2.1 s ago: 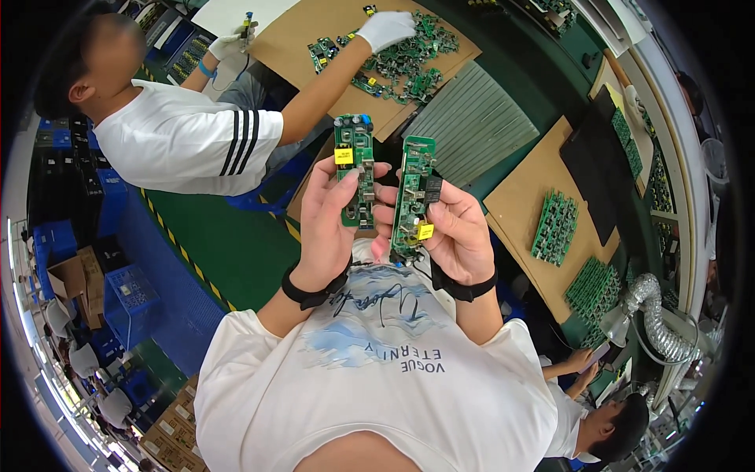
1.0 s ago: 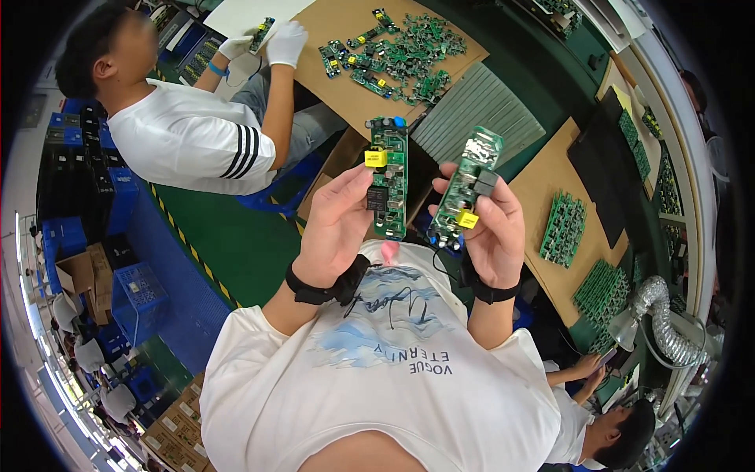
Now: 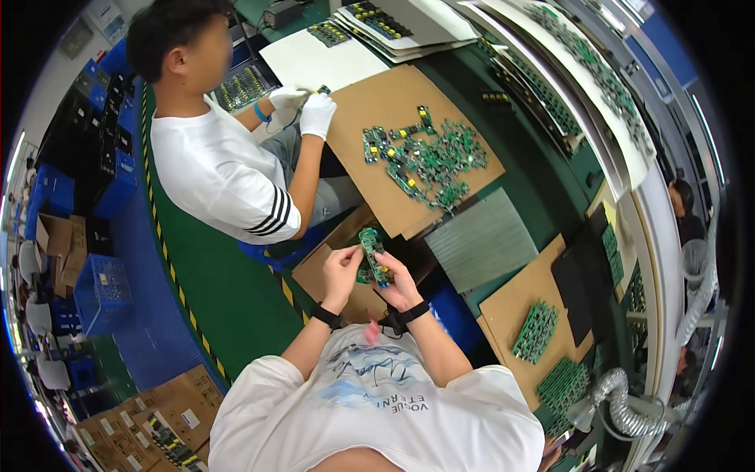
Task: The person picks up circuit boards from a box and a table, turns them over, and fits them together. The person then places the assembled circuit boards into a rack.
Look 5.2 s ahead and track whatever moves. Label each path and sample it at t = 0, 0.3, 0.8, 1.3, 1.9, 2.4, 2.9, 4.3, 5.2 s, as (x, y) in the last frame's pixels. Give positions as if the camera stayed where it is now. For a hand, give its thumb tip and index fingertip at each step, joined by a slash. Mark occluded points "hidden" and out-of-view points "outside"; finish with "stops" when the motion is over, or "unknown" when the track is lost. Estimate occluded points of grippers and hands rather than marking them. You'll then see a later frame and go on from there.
narrow green circuit board: (367, 257) (389, 177) (390, 114) (389, 113) hidden hidden hidden hidden hidden
narrow green circuit board: (377, 260) (392, 179) (394, 112) (397, 120) hidden hidden hidden hidden hidden
green four-board circuit panel: hidden hidden hidden hidden hidden outside outside outside (181, 467)
green four-board circuit panel: hidden hidden hidden hidden hidden hidden (181, 471) (185, 456) (181, 463)
left hand: (358, 251)/(356, 245) (322, 261)/(325, 254) (275, 402)/(278, 402) (274, 352)/(275, 350) (324, 373)/(323, 369) (279, 428)/(279, 426) (289, 459)/(291, 456) outside (189, 465)/(189, 462)
right hand: (382, 255)/(375, 250) (393, 163)/(391, 162) (392, 107)/(393, 107) (399, 114)/(407, 111) (329, 336)/(326, 334) (248, 399)/(245, 396) (198, 417)/(199, 415) (198, 453)/(200, 446) (189, 456)/(189, 454)

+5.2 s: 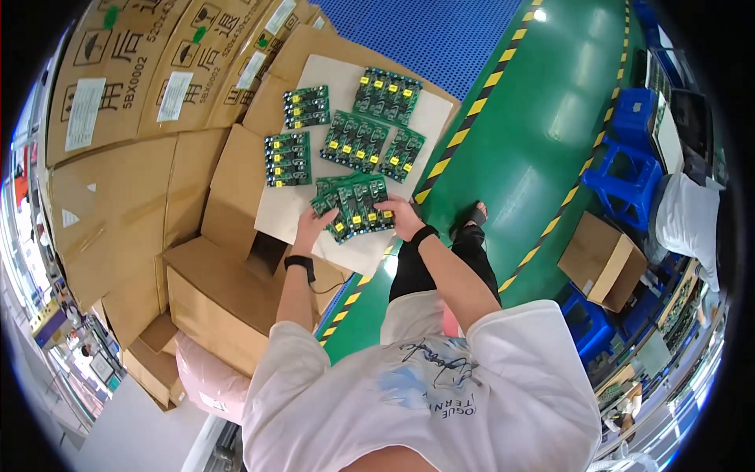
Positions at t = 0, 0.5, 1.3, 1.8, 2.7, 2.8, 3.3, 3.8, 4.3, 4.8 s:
green four-board circuit panel: (336, 210) (487, 261) (625, 367) (648, 373) (642, 380) (642, 380) (652, 370) (661, 367) (653, 379) (655, 379)
green four-board circuit panel: (344, 201) (493, 256) (624, 369) (648, 372) (641, 377) (640, 381) (628, 368) (631, 374) stops
green four-board circuit panel: (367, 206) (494, 268) (615, 390) (615, 374) (637, 382) (637, 382) hidden hidden hidden hidden
left hand: (335, 210)/(331, 201) (460, 249)/(456, 232) (624, 351)/(626, 344) (652, 357)/(648, 356) (644, 369)/(644, 364) (646, 371)/(646, 365) (655, 358)/(653, 354) (662, 359)/(664, 353) (653, 374)/(656, 368) (651, 371)/(654, 368)
right hand: (379, 205)/(375, 199) (495, 272)/(493, 255) (610, 390)/(611, 382) (613, 374)/(613, 373) (630, 379)/(631, 372) (627, 382)/(628, 376) (621, 369)/(618, 369) (620, 378)/(617, 381) (648, 373)/(647, 365) (646, 373)/(644, 374)

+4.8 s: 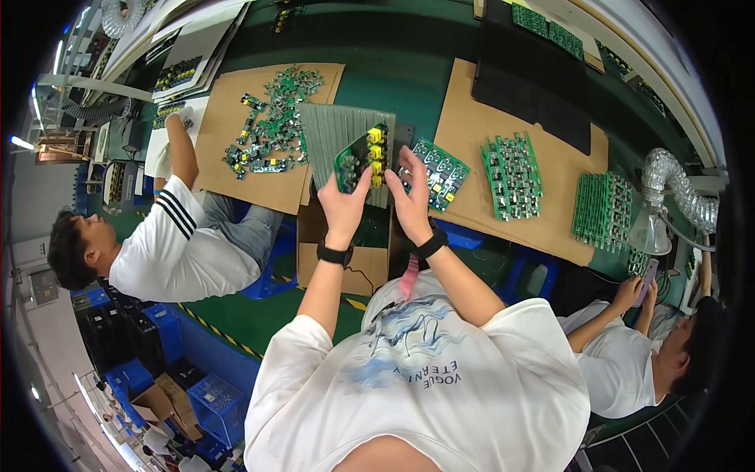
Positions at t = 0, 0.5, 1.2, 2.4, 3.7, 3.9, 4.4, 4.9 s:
green four-board circuit panel: (362, 158) (369, 154) (347, 169) (358, 147) (312, 182) (309, 207) (363, 207) (374, 257)
left hand: (368, 174)/(357, 166) (375, 165)/(364, 160) (345, 171)/(340, 161) (368, 160)/(346, 166) (314, 185)/(299, 182) (310, 213)/(293, 207) (356, 245)/(338, 230) (379, 256)/(355, 238)
right hand: (390, 173)/(404, 151) (377, 180)/(381, 162) (388, 184)/(394, 168) (365, 194)/(375, 165) (378, 175)/(382, 154) (367, 175)/(374, 152) (413, 178)/(396, 174) (416, 200)/(413, 215)

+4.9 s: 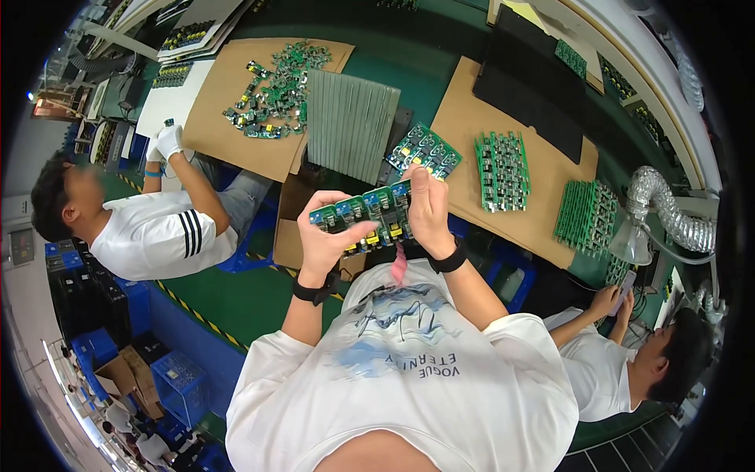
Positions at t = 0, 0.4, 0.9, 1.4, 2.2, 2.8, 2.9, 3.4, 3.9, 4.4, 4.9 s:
green four-board circuit panel: (366, 219) (359, 230) (362, 241) (324, 257) (304, 258) (344, 246) (349, 243) (375, 229) (364, 236) (372, 252) (367, 233)
narrow green circuit board: hidden hidden hidden (395, 234) (377, 243) (465, 171) (463, 173) (459, 186) stops
narrow green circuit board: hidden hidden hidden hidden hidden hidden hidden hidden hidden (406, 230) (464, 171)
left hand: (370, 220)/(348, 200) (364, 229)/(343, 211) (364, 238)/(347, 222) (325, 247)/(313, 229) (288, 242)/(296, 231) (334, 229)/(338, 222) (340, 225)/(343, 219) (385, 222)/(371, 213) (377, 239)/(363, 229) (391, 248)/(380, 235) (379, 226)/(369, 214)
right hand: (415, 166)/(408, 184) (406, 171)/(397, 199) (403, 183)/(393, 211) (401, 183)/(378, 209) (356, 215)/(357, 206) (459, 168)/(472, 156) (458, 172)/(471, 159) (410, 198)/(397, 205) (404, 192)/(385, 219) (422, 194)/(394, 220) (455, 173)/(481, 159)

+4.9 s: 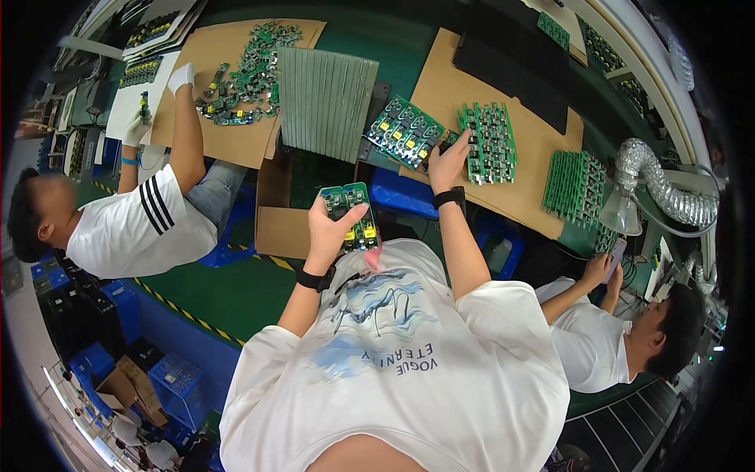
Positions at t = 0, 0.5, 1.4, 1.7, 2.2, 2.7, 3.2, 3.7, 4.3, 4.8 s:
green four-board circuit panel: (350, 216) (369, 194) (361, 205) hidden hidden hidden hidden hidden hidden hidden
narrow green circuit board: (444, 160) (444, 160) (444, 160) (444, 160) (444, 155) (444, 150) (448, 156) (451, 160) (445, 195) (350, 184)
narrow green circuit board: (447, 144) (448, 157) (448, 157) (448, 157) (447, 153) (446, 149) (449, 154) (453, 159) (446, 196) (346, 185)
narrow green circuit board: hidden hidden hidden (387, 200) (441, 141) (441, 150) (443, 155) (449, 161) (444, 195) (353, 183)
narrow green circuit board: hidden hidden hidden (340, 206) (379, 200) (421, 156) (438, 155) (447, 160) (444, 195) (353, 183)
left hand: (363, 207)/(350, 195) (362, 172)/(361, 177) (337, 176)/(344, 196) (314, 162)/(328, 187) (386, 183)/(384, 179) (425, 164)/(414, 148) (442, 164)/(429, 146) (456, 157)/(439, 144) (416, 156)/(411, 165) (330, 168)/(323, 163)
right hand: (437, 146)/(464, 130) (390, 160)/(384, 169) (381, 164)/(373, 190) (410, 158)/(388, 174) (432, 145)/(462, 126) (435, 161)/(460, 143) (432, 166)/(448, 161) (444, 166)/(446, 157) (441, 196)/(434, 186) (351, 191)/(341, 176)

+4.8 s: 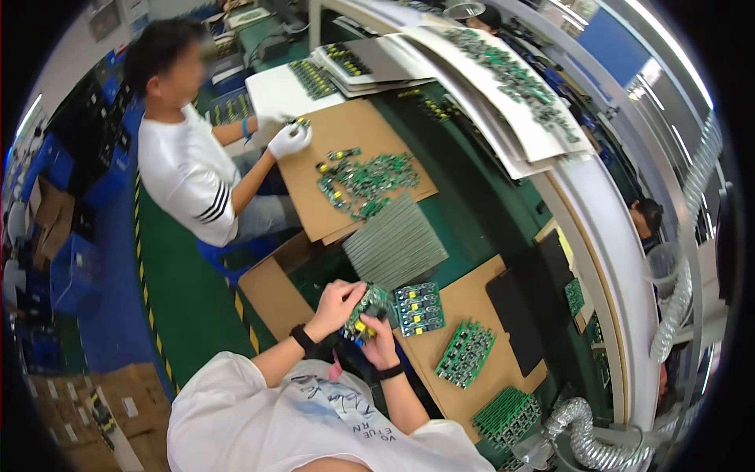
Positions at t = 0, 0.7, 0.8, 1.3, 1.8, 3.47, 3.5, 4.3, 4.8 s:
green four-board circuit panel: (419, 309) hidden hidden hidden hidden (412, 327) (404, 325) (393, 251) (398, 259)
narrow green circuit board: (367, 314) (324, 158) (339, 148) (339, 145) (337, 145) hidden hidden hidden hidden
narrow green circuit board: (367, 314) (324, 158) (339, 148) (339, 145) (336, 145) hidden hidden hidden hidden
narrow green circuit board: (367, 314) (330, 160) (344, 150) (344, 147) (341, 147) hidden hidden hidden hidden
narrow green circuit board: (367, 314) (330, 160) (344, 150) (344, 147) (341, 147) hidden hidden hidden hidden
left hand: (363, 294)/(360, 286) (216, 349)/(220, 353) (201, 372)/(204, 373) (205, 368)/(209, 374) (209, 345)/(214, 347) (398, 327)/(405, 321) (395, 326)/(404, 319) (389, 259)/(381, 246) (391, 268)/(384, 253)
right hand: (362, 318)/(364, 304) (333, 147)/(328, 149) (341, 138)/(339, 139) (349, 137)/(357, 142) (351, 137)/(357, 138) (419, 351)/(427, 345) (409, 352)/(418, 343) (391, 332)/(390, 327) (393, 319)/(393, 316)

